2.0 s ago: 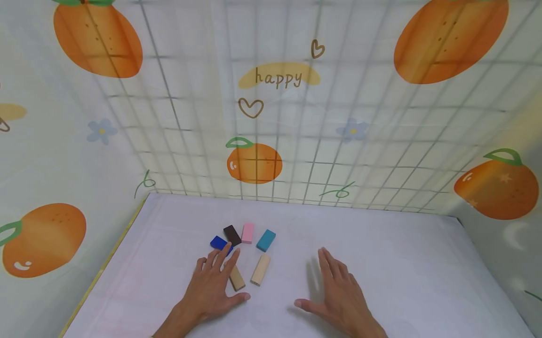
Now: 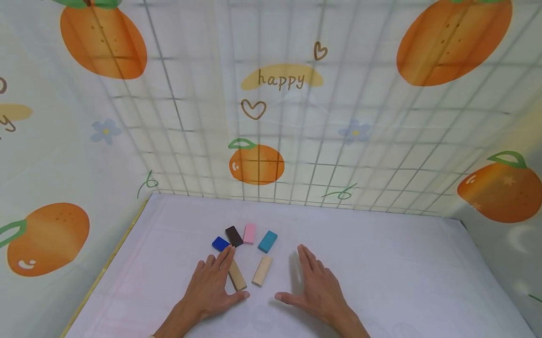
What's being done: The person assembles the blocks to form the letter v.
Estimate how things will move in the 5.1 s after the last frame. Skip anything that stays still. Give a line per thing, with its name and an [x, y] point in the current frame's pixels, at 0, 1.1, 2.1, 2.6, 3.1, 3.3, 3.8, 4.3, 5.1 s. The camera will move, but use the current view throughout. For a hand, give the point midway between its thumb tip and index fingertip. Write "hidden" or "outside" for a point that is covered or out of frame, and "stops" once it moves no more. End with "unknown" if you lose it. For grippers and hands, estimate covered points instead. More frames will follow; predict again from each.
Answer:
right hand: [304, 265] [293, 265] [285, 266] [283, 266] [281, 266] stops

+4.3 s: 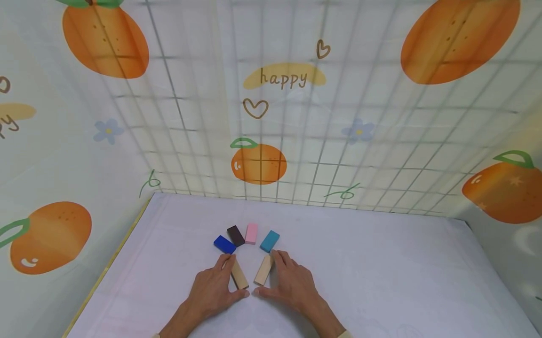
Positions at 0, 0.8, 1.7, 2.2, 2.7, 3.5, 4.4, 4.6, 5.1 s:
pale wooden block: [263, 269] [264, 270] [263, 269] [263, 269] [263, 269] [266, 268] [282, 273] [287, 277] [297, 282]
right hand: [282, 266] [280, 266] [279, 266] [279, 267] [279, 264] [282, 263] [298, 269] [303, 272] [312, 278]

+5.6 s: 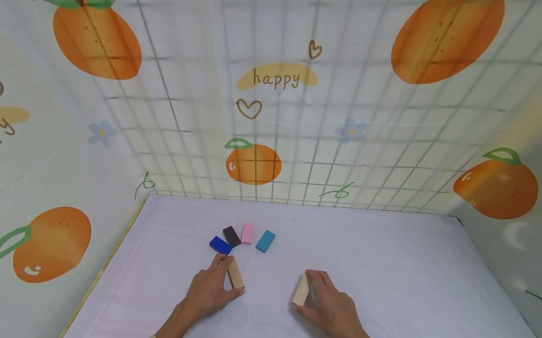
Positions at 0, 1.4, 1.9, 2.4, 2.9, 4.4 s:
pale wooden block: [301, 290] [306, 311] [305, 314] stops
right hand: [315, 285] [319, 306] stops

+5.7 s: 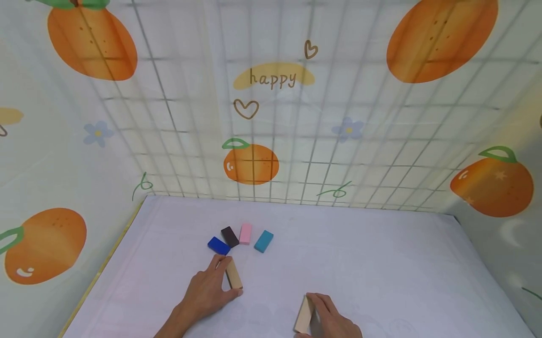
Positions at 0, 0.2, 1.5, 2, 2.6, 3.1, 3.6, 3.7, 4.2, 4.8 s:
tan wooden block: [234, 275] [234, 275] [237, 278] [245, 286] [257, 299] [266, 306] [272, 309] [273, 308] stops
left hand: [257, 270] [256, 270] [260, 273] [268, 282] [280, 294] [288, 300] [293, 303] stops

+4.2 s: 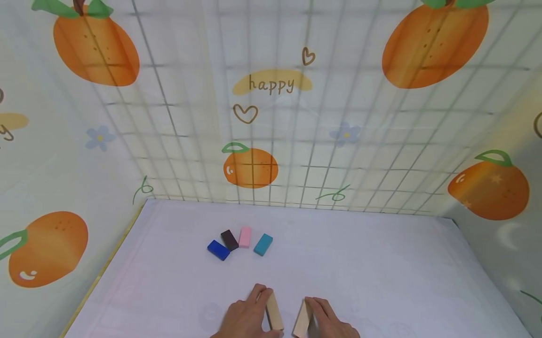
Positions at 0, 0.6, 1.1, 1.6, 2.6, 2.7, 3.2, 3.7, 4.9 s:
left hand: [294, 306] [296, 304] [297, 304] [299, 306] [302, 313] stops

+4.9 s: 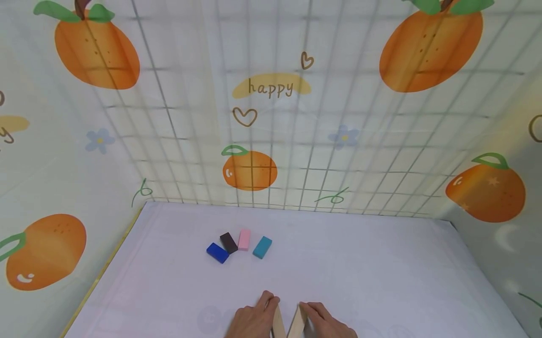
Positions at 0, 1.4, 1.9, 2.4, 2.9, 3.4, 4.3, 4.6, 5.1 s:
left hand: [300, 318] [302, 314] [316, 315] [316, 323] [315, 326] [317, 327] stops

